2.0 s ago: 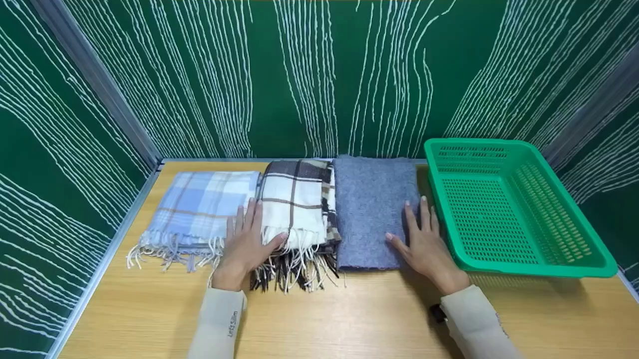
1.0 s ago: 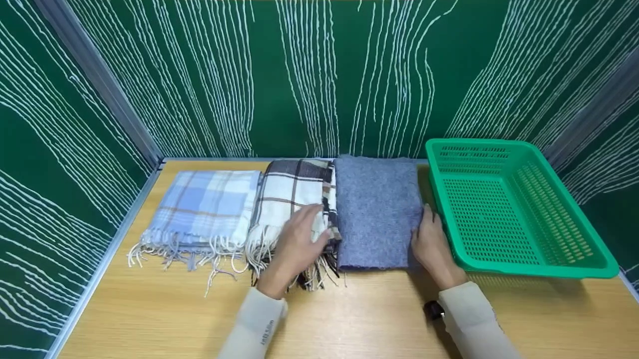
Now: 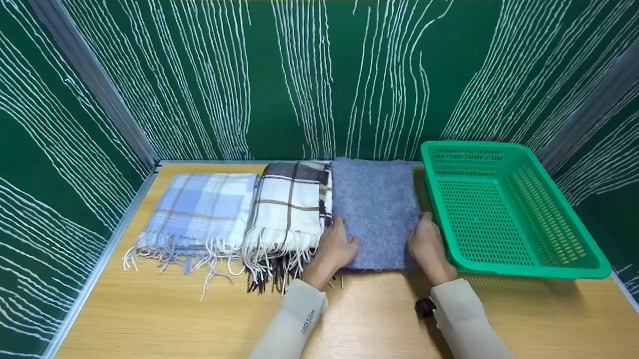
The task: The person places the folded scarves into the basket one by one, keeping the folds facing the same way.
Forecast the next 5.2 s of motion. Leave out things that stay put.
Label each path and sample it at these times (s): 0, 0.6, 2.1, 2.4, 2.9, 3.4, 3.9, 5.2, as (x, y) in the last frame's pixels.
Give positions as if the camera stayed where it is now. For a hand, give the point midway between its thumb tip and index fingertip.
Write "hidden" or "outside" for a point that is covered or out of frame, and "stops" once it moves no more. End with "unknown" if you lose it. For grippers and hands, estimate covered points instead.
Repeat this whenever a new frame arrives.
folded grey wool scarf: (374, 211) (374, 215) (376, 224) (379, 225) (385, 222) (395, 219) (405, 213) (441, 186)
left hand: (363, 225) (359, 223) (354, 216) (354, 211) (358, 204) (362, 198) (369, 188) (400, 160)
right hand: (432, 221) (428, 225) (425, 222) (430, 217) (438, 208) (449, 202) (460, 193) (512, 163)

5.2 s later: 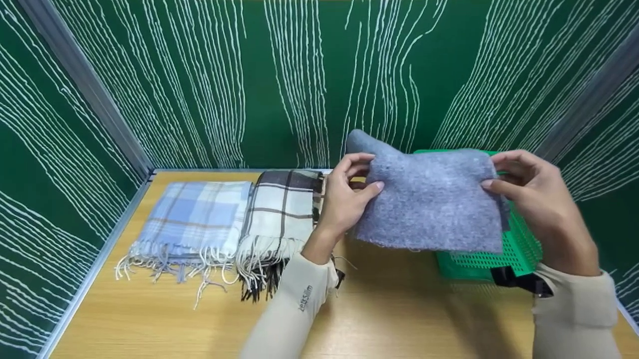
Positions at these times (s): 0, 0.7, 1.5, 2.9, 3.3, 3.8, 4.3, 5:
folded grey wool scarf: (430, 193) (474, 197) (515, 209) (480, 219) stops
left hand: (391, 169) (429, 175) (471, 193) (430, 230) (392, 221) (348, 213) (303, 212) (272, 218)
right hand: (498, 171) (545, 173) (592, 186) (495, 210) (476, 208) (445, 213) (418, 220) (389, 228)

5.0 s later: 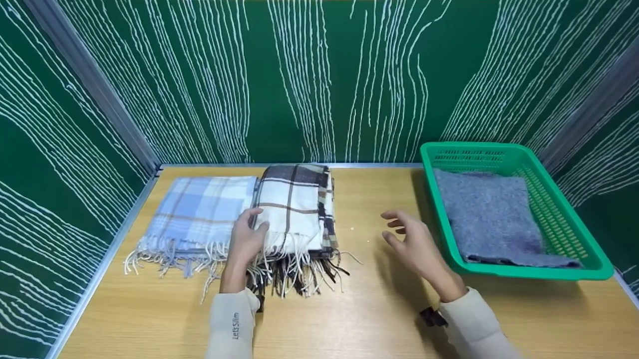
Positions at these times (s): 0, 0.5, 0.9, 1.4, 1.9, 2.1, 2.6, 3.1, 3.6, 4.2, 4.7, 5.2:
brown and white plaid scarf: (292, 214) (292, 214) (293, 214) (296, 216) (298, 217) (300, 219) (303, 222) (307, 226) (308, 225) (313, 228) (319, 230) (330, 230)
left hand: (278, 213) (271, 216) (270, 219) (271, 222) (274, 224) (276, 224) (281, 228) (281, 228) (283, 231) (290, 228) (297, 230) (308, 229)
right hand: (396, 223) (383, 226) (379, 226) (374, 226) (370, 218) (370, 218) (369, 218) (367, 218) (364, 216) (365, 220) (367, 227) (377, 230)

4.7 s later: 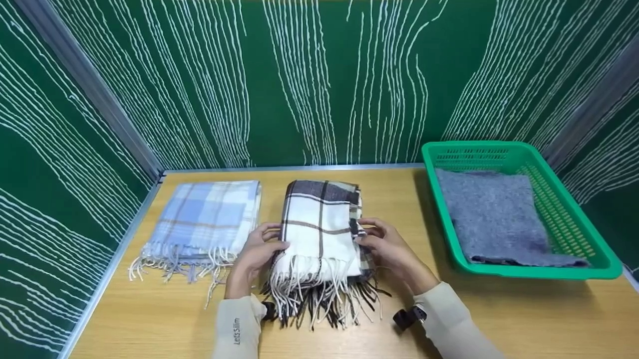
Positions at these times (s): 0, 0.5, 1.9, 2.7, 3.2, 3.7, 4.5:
brown and white plaid scarf: (321, 233) (332, 233) (361, 213) (391, 202) (411, 198) (432, 189) (465, 183)
left hand: (300, 233) (310, 232) (334, 215) (360, 204) (377, 199) (395, 192) (425, 188)
right hand: (370, 229) (380, 232) (414, 209) (448, 197) (468, 193) (496, 185) (532, 178)

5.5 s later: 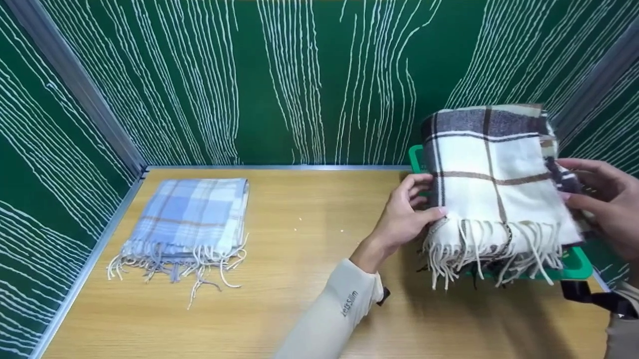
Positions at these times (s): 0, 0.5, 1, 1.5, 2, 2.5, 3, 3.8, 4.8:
brown and white plaid scarf: (496, 182) (505, 184) (485, 211) stops
left hand: (452, 192) (463, 200) (471, 225) (472, 234) (428, 220) (373, 211) (335, 210) (270, 212) (210, 217)
right hand: (569, 177) (578, 175) (531, 207) (517, 206) (488, 200) (459, 202) (436, 210) (390, 233) (363, 244)

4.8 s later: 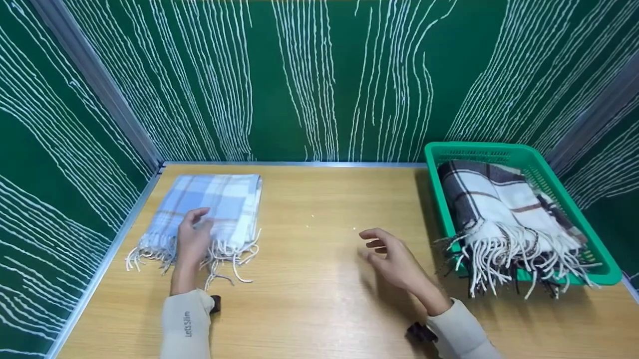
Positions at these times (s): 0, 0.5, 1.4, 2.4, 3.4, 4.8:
light blue plaid scarf: (205, 213) (205, 213) (212, 214) (224, 219) (252, 229) (270, 235)
left hand: (224, 212) (200, 223) (186, 230) (197, 246) (222, 248) (237, 243)
right hand: (376, 242) (359, 245) (346, 243) (342, 239) (335, 236) (338, 231)

